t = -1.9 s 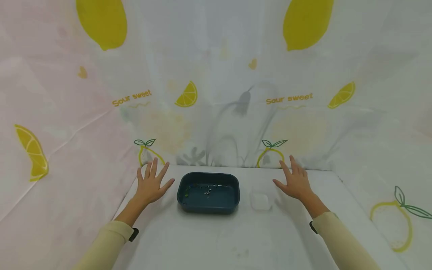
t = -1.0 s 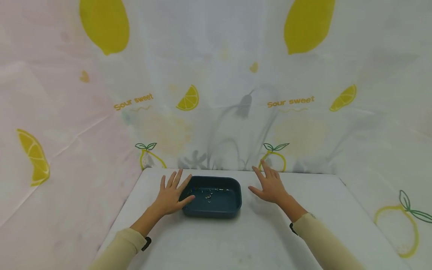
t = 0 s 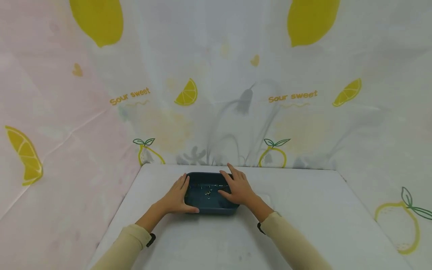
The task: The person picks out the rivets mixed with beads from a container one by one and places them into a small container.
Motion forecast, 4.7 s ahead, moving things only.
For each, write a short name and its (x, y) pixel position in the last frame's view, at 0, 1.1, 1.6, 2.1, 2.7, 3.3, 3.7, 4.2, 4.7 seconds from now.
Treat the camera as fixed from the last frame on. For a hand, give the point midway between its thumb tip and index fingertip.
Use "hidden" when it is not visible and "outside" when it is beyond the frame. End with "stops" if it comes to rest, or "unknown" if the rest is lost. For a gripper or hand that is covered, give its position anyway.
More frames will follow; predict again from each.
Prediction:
right hand: (216, 182) (205, 186) (201, 190) (202, 191) (202, 194) (203, 196) (203, 199) (206, 188) (208, 181)

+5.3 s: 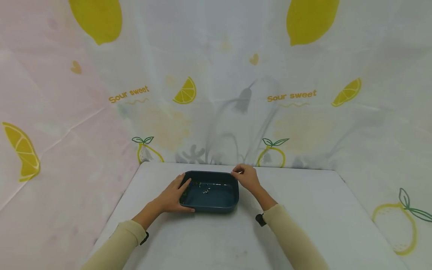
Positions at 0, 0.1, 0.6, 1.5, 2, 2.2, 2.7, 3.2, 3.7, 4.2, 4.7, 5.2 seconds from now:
small metal rivet: (231, 174) (235, 173) (254, 173) (265, 175) (268, 179) (267, 181) (265, 186) (262, 188) (261, 187) stops
right hand: (229, 173) (232, 173) (252, 173) (263, 174) (267, 179) (265, 181) (263, 188) (261, 187) (258, 188) stops

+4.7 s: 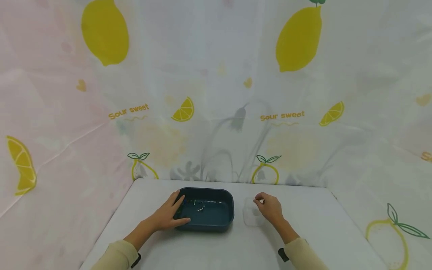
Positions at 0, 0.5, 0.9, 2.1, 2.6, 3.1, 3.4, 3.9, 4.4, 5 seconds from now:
right hand: (252, 201) (252, 202) (252, 202) (251, 204) (251, 203) (252, 204) (252, 204) (253, 202) (262, 195) (270, 198)

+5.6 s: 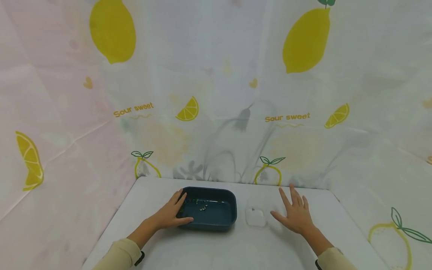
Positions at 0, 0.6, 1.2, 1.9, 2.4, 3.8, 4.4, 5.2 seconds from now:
right hand: (273, 201) (260, 200) (245, 197) (232, 197) (224, 196) (210, 198) (202, 199) (201, 202)

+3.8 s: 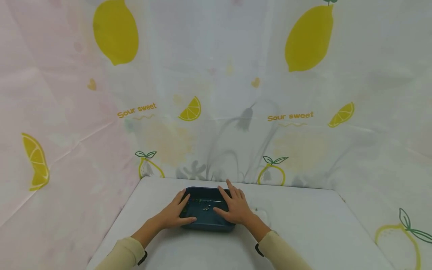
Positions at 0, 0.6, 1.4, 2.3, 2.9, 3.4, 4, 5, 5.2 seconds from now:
right hand: (212, 198) (204, 199) (204, 202) (200, 208) (201, 206) (201, 209) stops

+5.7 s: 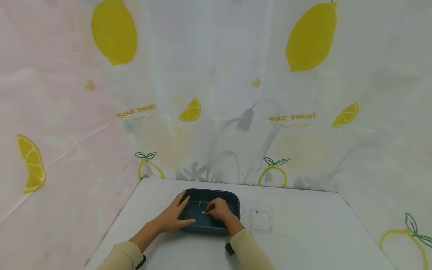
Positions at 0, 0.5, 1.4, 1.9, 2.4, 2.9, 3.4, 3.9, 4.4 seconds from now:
small metal rivet: hidden hidden hidden (208, 210) (203, 205) (202, 204) (209, 202) (221, 200) (228, 198)
right hand: (202, 214) (205, 216) (207, 218) (205, 212) (199, 205) (198, 204) (205, 203) (217, 200) (225, 198)

